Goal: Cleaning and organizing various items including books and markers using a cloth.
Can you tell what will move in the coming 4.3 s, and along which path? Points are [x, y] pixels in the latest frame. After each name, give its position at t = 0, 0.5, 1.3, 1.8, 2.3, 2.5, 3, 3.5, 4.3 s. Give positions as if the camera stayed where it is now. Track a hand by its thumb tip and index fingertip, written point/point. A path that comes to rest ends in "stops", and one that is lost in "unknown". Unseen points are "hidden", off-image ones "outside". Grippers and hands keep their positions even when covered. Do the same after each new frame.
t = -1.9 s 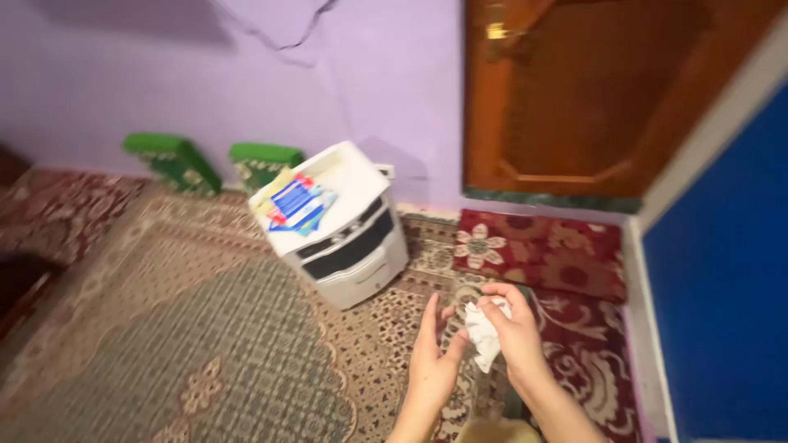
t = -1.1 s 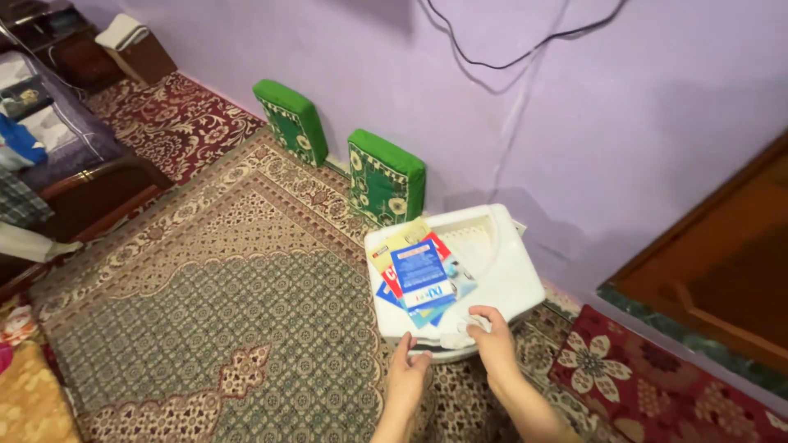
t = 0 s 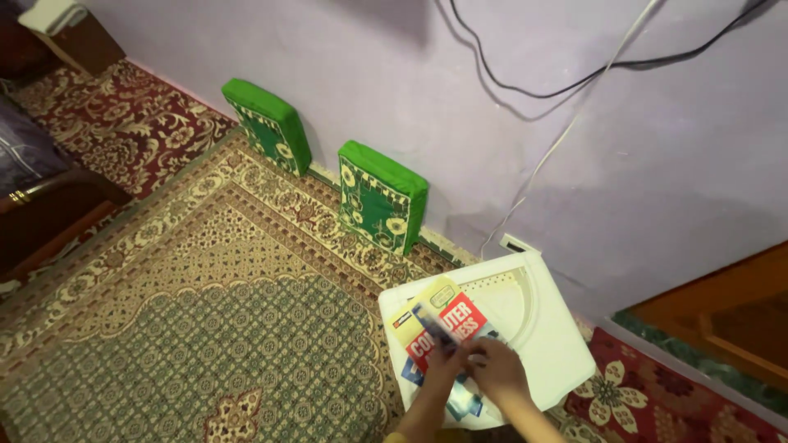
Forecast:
white cleaning wipe: [511, 369] [556, 307] [559, 350] [548, 356] [525, 366] [522, 362] [452, 335] [434, 269] [420, 322]
small blue KPT notebook: [437, 330] [493, 331] [478, 297] [444, 312] [430, 310] [431, 313] [433, 318] [430, 322] [401, 304]
left hand: [464, 347]/[452, 338] [471, 348]/[482, 321] [424, 277]/[450, 269] [430, 279]/[454, 270] [440, 280]/[464, 267] [447, 280]/[470, 267] [488, 303]/[495, 273] [460, 287]/[483, 267] [428, 274]/[458, 256]
right hand: [467, 360]/[472, 351] [541, 297]/[547, 258] [528, 303]/[502, 303] [519, 323]/[500, 312] [502, 327]/[480, 319] [500, 322]/[492, 322] [456, 328]/[442, 319] [432, 290]/[445, 238] [429, 387]/[432, 309]

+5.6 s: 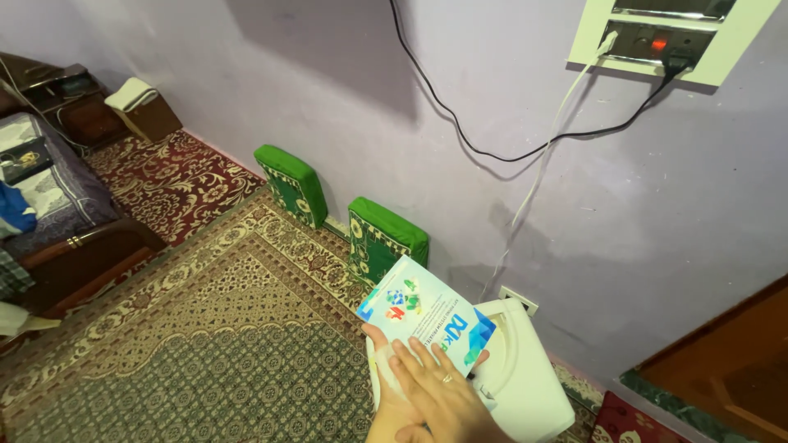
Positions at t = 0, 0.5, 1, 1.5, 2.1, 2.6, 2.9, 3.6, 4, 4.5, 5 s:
white cleaning wipe: [394, 372] [409, 327] [424, 282] [416, 277] [464, 308] [467, 327] [433, 320] [425, 335] [427, 327] [430, 313] [435, 297]
small blue KPT notebook: [426, 324] [440, 320] [449, 333] [459, 329] [457, 323] [447, 322] [442, 320] [418, 314] [413, 315] [435, 323] [468, 359]
left hand: [365, 326]/[426, 305] [379, 327]/[437, 303] [392, 326]/[452, 305] [408, 325]/[457, 313] [408, 329]/[451, 317] [397, 332]/[441, 307] [392, 330]/[438, 306] [370, 327]/[425, 309] [367, 332]/[415, 308] [442, 343]/[444, 317] [469, 376]/[475, 352]
right hand: [399, 438]/[401, 360] [424, 367]/[443, 303] [423, 337]/[443, 272] [420, 328]/[435, 263] [395, 372]/[402, 306] [408, 391]/[410, 332] [427, 361]/[439, 304] [431, 392]/[413, 359] [420, 417]/[421, 352] [486, 301]/[481, 283] [470, 289]/[459, 269]

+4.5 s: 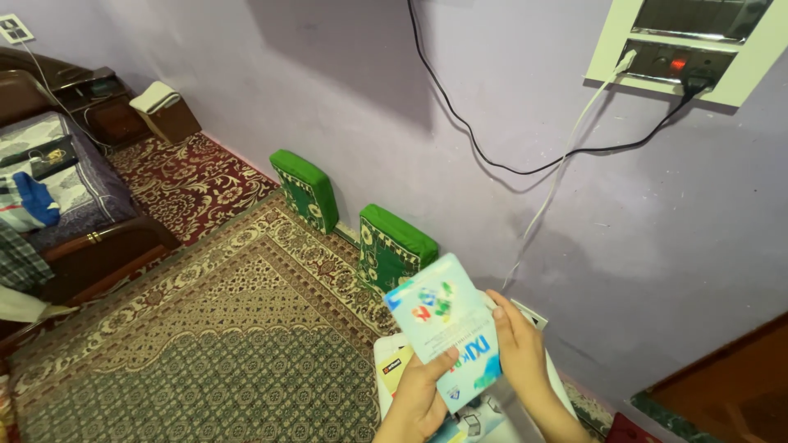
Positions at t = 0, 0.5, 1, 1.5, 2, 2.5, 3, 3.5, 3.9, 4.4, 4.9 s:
white cleaning wipe: [443, 320] [450, 303] [517, 265] hidden hidden hidden [479, 294] [461, 299] [446, 304] [436, 305] [426, 307]
small blue KPT notebook: [446, 330] [478, 368] [475, 334] [471, 324] [468, 337] [464, 341] [449, 337] [457, 338] [469, 337] [456, 345] [473, 301]
left hand: [453, 350]/[455, 325] [478, 386]/[485, 361] [454, 340]/[458, 333] [442, 331]/[444, 326] [410, 322]/[441, 307] [393, 324]/[435, 302] [385, 318]/[427, 291] [389, 317]/[429, 291] [393, 316]/[436, 290] [390, 317]/[434, 291] [441, 325]/[419, 296]
right hand: [499, 311]/[493, 292] [486, 298]/[475, 277] [527, 276]/[520, 274] [519, 284]/[515, 278] [418, 358]/[420, 302] [419, 376]/[428, 304] [440, 366]/[442, 300] [442, 390]/[448, 317] [426, 392]/[431, 315] [501, 315]/[514, 294] [496, 327]/[500, 305]

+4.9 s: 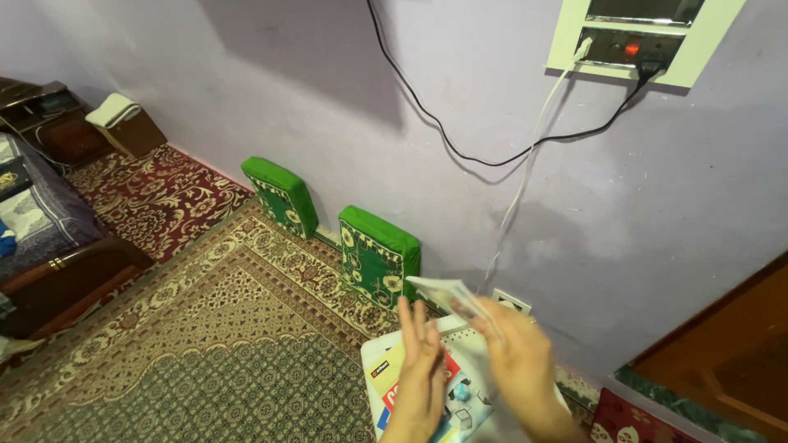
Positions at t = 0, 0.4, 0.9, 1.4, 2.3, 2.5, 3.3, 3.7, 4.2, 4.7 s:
white cleaning wipe: [408, 310] [401, 311] [389, 324] [463, 254] [442, 301] [422, 338] [431, 359] [417, 373] [429, 316] [403, 324]
small blue KPT notebook: [453, 299] [453, 316] [464, 317] [453, 337] [454, 325] [443, 313] [436, 316] [437, 311] [449, 320] [457, 323]
left hand: [424, 326]/[401, 299] [377, 329]/[420, 303] [375, 332]/[419, 300] [379, 328]/[428, 298] [374, 322]/[428, 298] [365, 317]/[411, 285] [356, 324]/[405, 289] [357, 321]/[403, 290] [365, 321]/[420, 286] [368, 330]/[424, 312]
right hand: [478, 323]/[480, 300] [423, 384]/[407, 321] [393, 415]/[395, 335] [446, 310]/[467, 252] [457, 333]/[442, 309] [440, 376]/[423, 357] [449, 380]/[440, 371] [436, 401]/[429, 392] [444, 334]/[434, 322] [429, 359]/[409, 343]

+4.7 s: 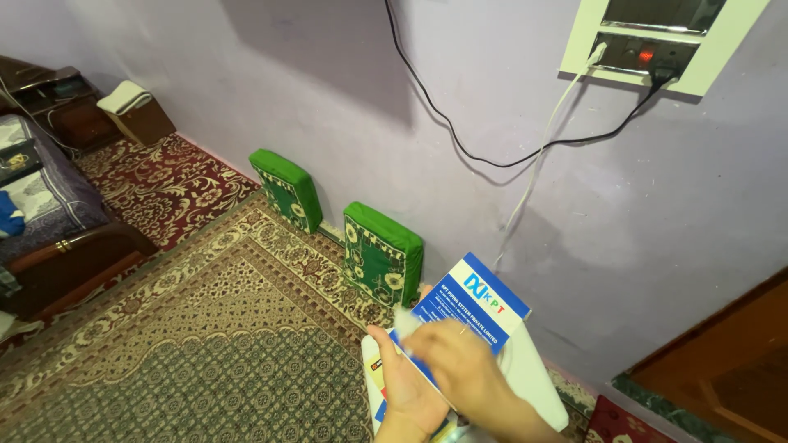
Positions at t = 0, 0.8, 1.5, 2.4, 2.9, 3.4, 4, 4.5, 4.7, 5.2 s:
white cleaning wipe: [408, 324] [413, 305] [434, 285] [425, 316] [507, 284] [430, 335] [522, 348] [469, 392] [435, 356] [494, 288]
small blue KPT notebook: [461, 325] [463, 328] [464, 329] [466, 331] [459, 339] [441, 339] [454, 332] [465, 375] [488, 356] [476, 333]
left hand: [371, 329]/[428, 313] [384, 329]/[428, 320] [380, 322]/[431, 307] [387, 334]/[431, 319] [389, 334]/[437, 309] [369, 329]/[410, 301] [420, 363]/[420, 338] [437, 410]/[436, 385] [447, 393]/[447, 368] [447, 358]/[456, 337]
right hand: [432, 360]/[413, 343] [434, 355]/[416, 334] [420, 364]/[427, 300] [426, 384]/[422, 329] [488, 326]/[502, 286] [445, 409]/[426, 354] [494, 328]/[490, 308] [469, 405]/[460, 370] [438, 434]/[431, 370] [457, 351]/[483, 303]

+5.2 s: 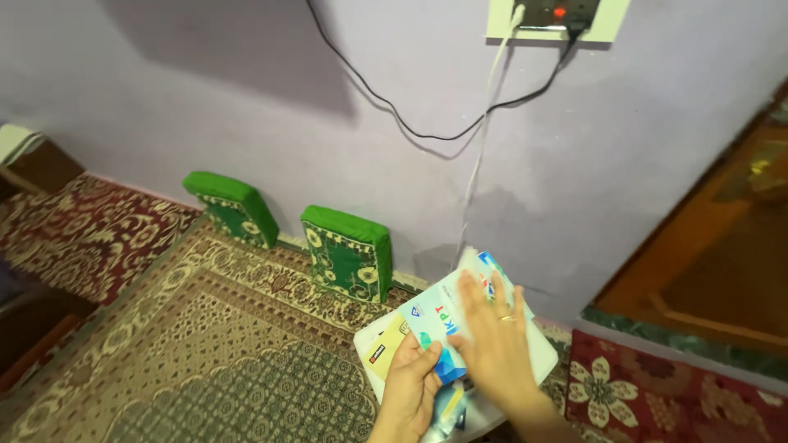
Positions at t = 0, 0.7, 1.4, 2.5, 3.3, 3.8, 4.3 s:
white cleaning wipe: [470, 265] outside outside hidden outside outside outside
small blue KPT notebook: [462, 314] outside hidden hidden hidden hidden hidden
left hand: [438, 345]/[442, 321] outside outside unknown
right hand: [447, 336]/[462, 282] outside unknown

